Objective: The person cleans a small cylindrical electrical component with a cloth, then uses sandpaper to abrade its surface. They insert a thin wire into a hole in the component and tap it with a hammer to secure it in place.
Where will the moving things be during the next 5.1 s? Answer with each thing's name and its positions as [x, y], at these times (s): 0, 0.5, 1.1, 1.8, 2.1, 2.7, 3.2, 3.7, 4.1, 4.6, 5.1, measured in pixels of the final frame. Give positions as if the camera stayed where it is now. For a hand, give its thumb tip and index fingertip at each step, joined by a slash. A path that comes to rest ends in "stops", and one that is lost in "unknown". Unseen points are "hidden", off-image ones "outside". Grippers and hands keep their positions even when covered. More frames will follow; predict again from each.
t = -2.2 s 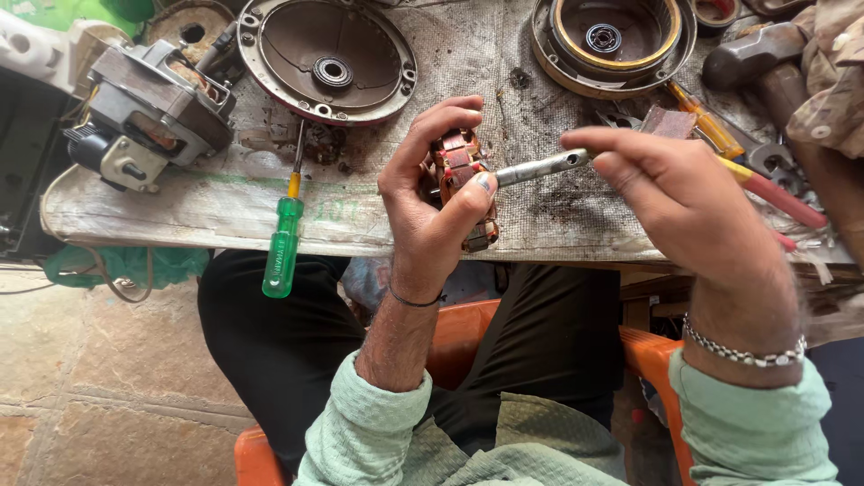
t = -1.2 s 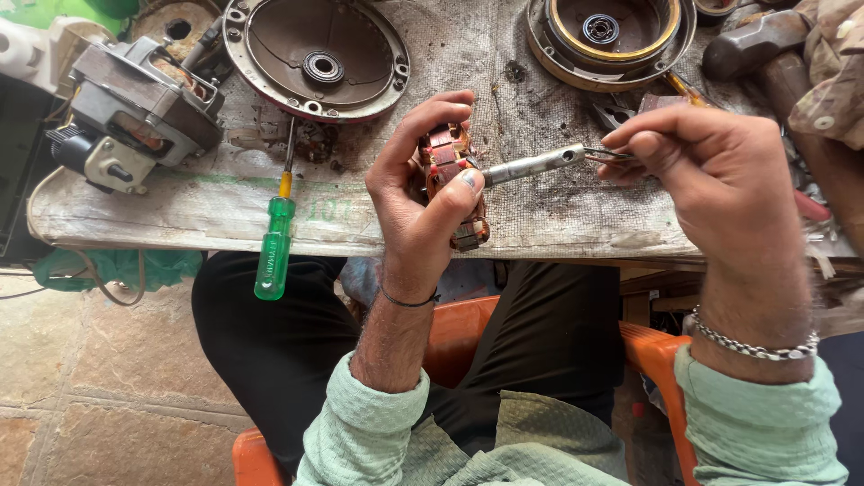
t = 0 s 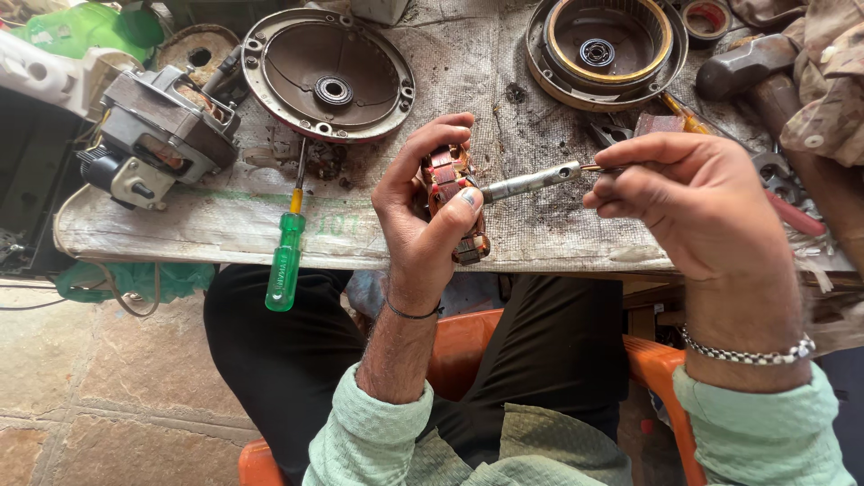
right hand: [626, 174]/[608, 154] [602, 177]/[605, 167] [605, 163]/[611, 154] [599, 182]/[604, 180] [609, 173]/[611, 160] [605, 179]/[595, 188] [593, 190]/[593, 155] [612, 175]/[592, 160] [591, 208]/[583, 184] [593, 200]/[583, 178] [589, 185]/[594, 164]

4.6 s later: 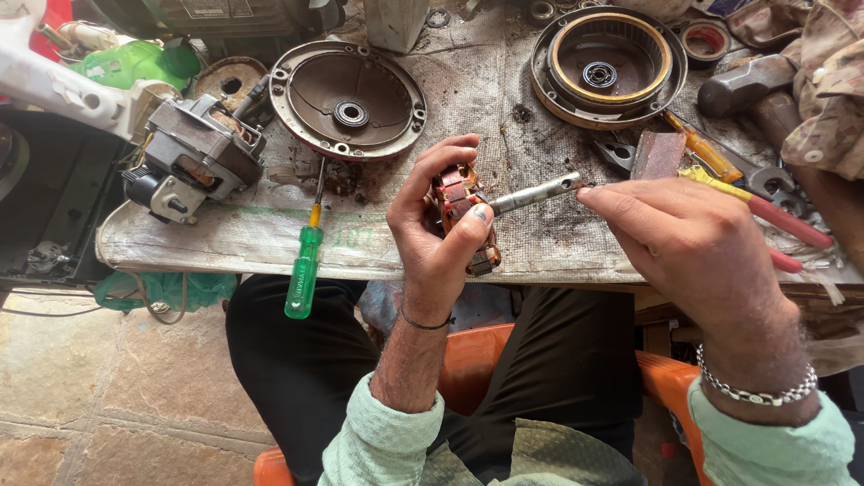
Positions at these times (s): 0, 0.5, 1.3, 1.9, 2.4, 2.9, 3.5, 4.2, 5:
copper-wound stator with metal shaft: [466, 213] [466, 213] [473, 217] [469, 219] [469, 216] [474, 216] [488, 216] [488, 221] [497, 208]
piece of sandpaper: [657, 155] [657, 155] [657, 155] [657, 155] [656, 163] [693, 138] [569, 185] [577, 180] [577, 183]
left hand: [479, 216]/[474, 161] [478, 215]/[473, 162] [489, 224]/[483, 167] [483, 226]/[482, 170] [482, 222]/[480, 165] [488, 222]/[484, 168] [516, 226]/[492, 184] [516, 231]/[499, 186] [520, 185]/[511, 153]
right hand: [601, 214]/[590, 193] [596, 200]/[600, 179] [606, 200]/[607, 178] [610, 195]/[600, 192] [660, 158]/[689, 130] [679, 148]/[714, 82] [567, 204]/[560, 172] [562, 201]/[555, 174] [568, 188]/[562, 160]

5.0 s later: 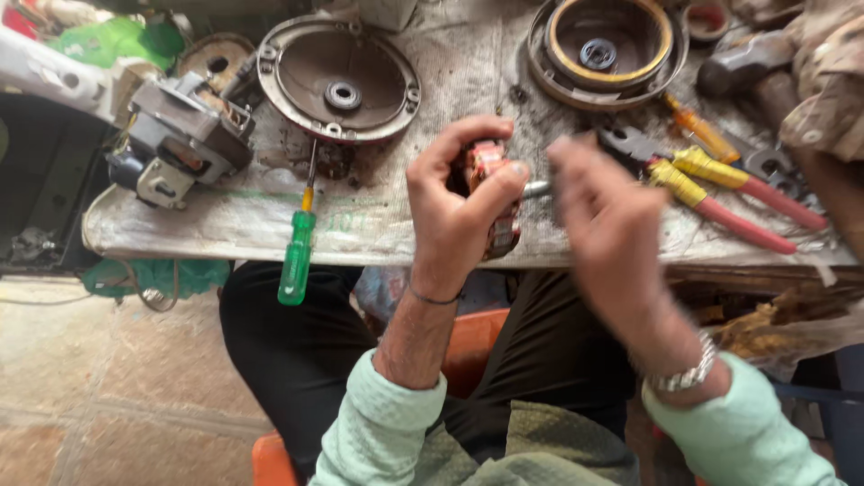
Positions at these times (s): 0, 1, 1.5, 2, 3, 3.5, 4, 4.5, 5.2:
copper-wound stator with metal shaft: [493, 193] [490, 198] [496, 200] [493, 198] [505, 209] [488, 187] [495, 182] [518, 187] [488, 184]
piece of sandpaper: [574, 165] [531, 200] [535, 204] [544, 208] [559, 204] [588, 171] [620, 165] [574, 192] hidden
left hand: [516, 169]/[507, 136] [513, 182]/[504, 139] [519, 189]/[510, 153] [522, 189]/[511, 152] [528, 213]/[521, 168] [507, 168]/[479, 105] [532, 213]/[506, 135] [547, 206]/[527, 141] [523, 201]/[501, 138]
right hand: [564, 172]/[558, 144] [539, 184]/[531, 157] [543, 191]/[531, 163] [554, 177]/[544, 151] [560, 189]/[547, 166] [597, 160]/[595, 138] [614, 174]/[619, 133] [574, 196]/[565, 168] [552, 223]/[538, 175]

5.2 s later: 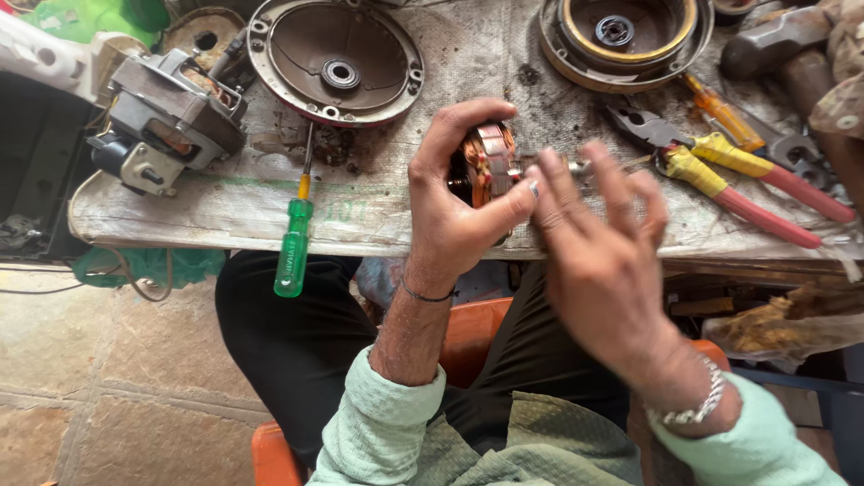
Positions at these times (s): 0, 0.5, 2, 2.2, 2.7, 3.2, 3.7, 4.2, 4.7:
copper-wound stator with metal shaft: [493, 170] [479, 169] [486, 184] [492, 185] [490, 190] [481, 190] [490, 195] [484, 196] [483, 193]
left hand: [530, 188]/[508, 121] [520, 184]/[499, 121] [519, 204]/[501, 141] [519, 205]/[502, 140] [520, 205]/[504, 138] [515, 202]/[498, 136] [523, 212]/[505, 151] [519, 215]/[501, 152] [519, 206]/[498, 147]
right hand: [559, 211]/[546, 161] [548, 203]/[534, 156] [556, 198]/[525, 156] [563, 202]/[536, 158] [557, 209]/[533, 157] [544, 223]/[518, 171] [558, 224]/[531, 165] [554, 218]/[531, 157] [551, 217]/[535, 161]

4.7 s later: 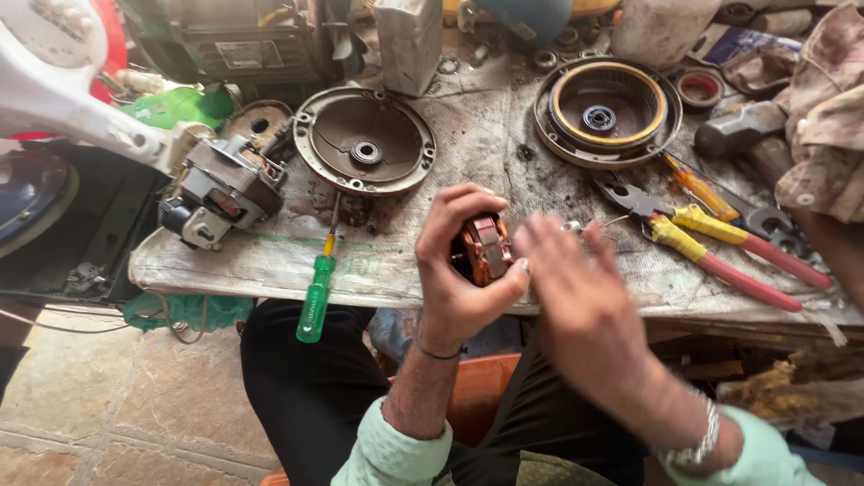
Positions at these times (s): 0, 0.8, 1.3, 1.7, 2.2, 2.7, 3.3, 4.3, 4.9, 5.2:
piece of sandpaper: hidden hidden hidden hidden hidden [594, 242] [586, 239] [544, 234] [539, 248] [534, 242]
left hand: [522, 262]/[502, 210] [519, 268]/[503, 209] [517, 273]/[503, 210] [517, 272]/[501, 216] [527, 269]/[509, 213] [527, 261]/[503, 199] [548, 299]/[502, 197] [533, 245]/[504, 197] stops
right hand: [554, 274]/[537, 223] [560, 276]/[541, 221] [552, 267]/[536, 215] [547, 278]/[534, 232] [565, 277]/[544, 228] [599, 267]/[599, 222] [586, 260]/[587, 213] [538, 272]/[543, 221] [571, 291]/[541, 230] [561, 273]/[533, 217]

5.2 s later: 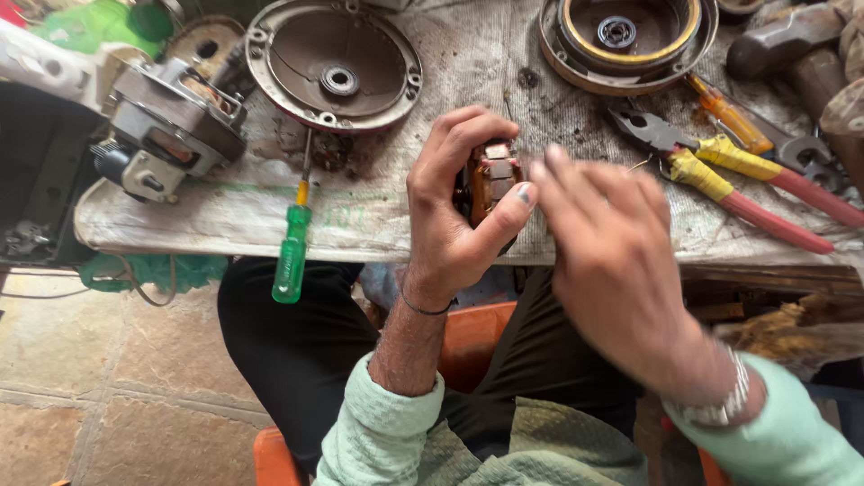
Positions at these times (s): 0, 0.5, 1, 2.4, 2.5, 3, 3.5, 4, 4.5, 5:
copper-wound stator with metal shaft: [497, 186] [495, 186] [490, 188] [451, 182] [452, 183] [460, 187] [481, 183] [498, 182] stops
piece of sandpaper: [535, 186] [532, 179] [742, 67] hidden hidden hidden hidden [642, 157] [575, 158] [552, 171]
hammer with wooden handle: [825, 92] [825, 92] hidden [737, 230] [694, 253] [683, 172] [658, 173] [649, 171] stops
pliers with red and yellow handles: [714, 166] [714, 166] [714, 166] [714, 166] [714, 166] [716, 104] stops
yellow-handled screwdriver: [729, 116] [729, 116] [729, 116] [729, 116] [729, 116] [770, 69] stops
left hand: [525, 192]/[511, 140] [522, 192]/[508, 140] [514, 193]/[503, 135] [452, 167]/[456, 121] [455, 169]/[457, 118] [474, 174]/[468, 121] [509, 173]/[493, 130] [531, 201]/[502, 123] [525, 214]/[500, 128] [531, 211]/[504, 131]
right hand: [563, 220]/[533, 158] [562, 229]/[540, 171] [774, 109]/[758, 90] [731, 270]/[733, 222] [687, 283]/[697, 226] [664, 207]/[678, 149] [660, 178]/[678, 127] [652, 181]/[628, 185] [571, 211]/[574, 151] [569, 220]/[557, 177]

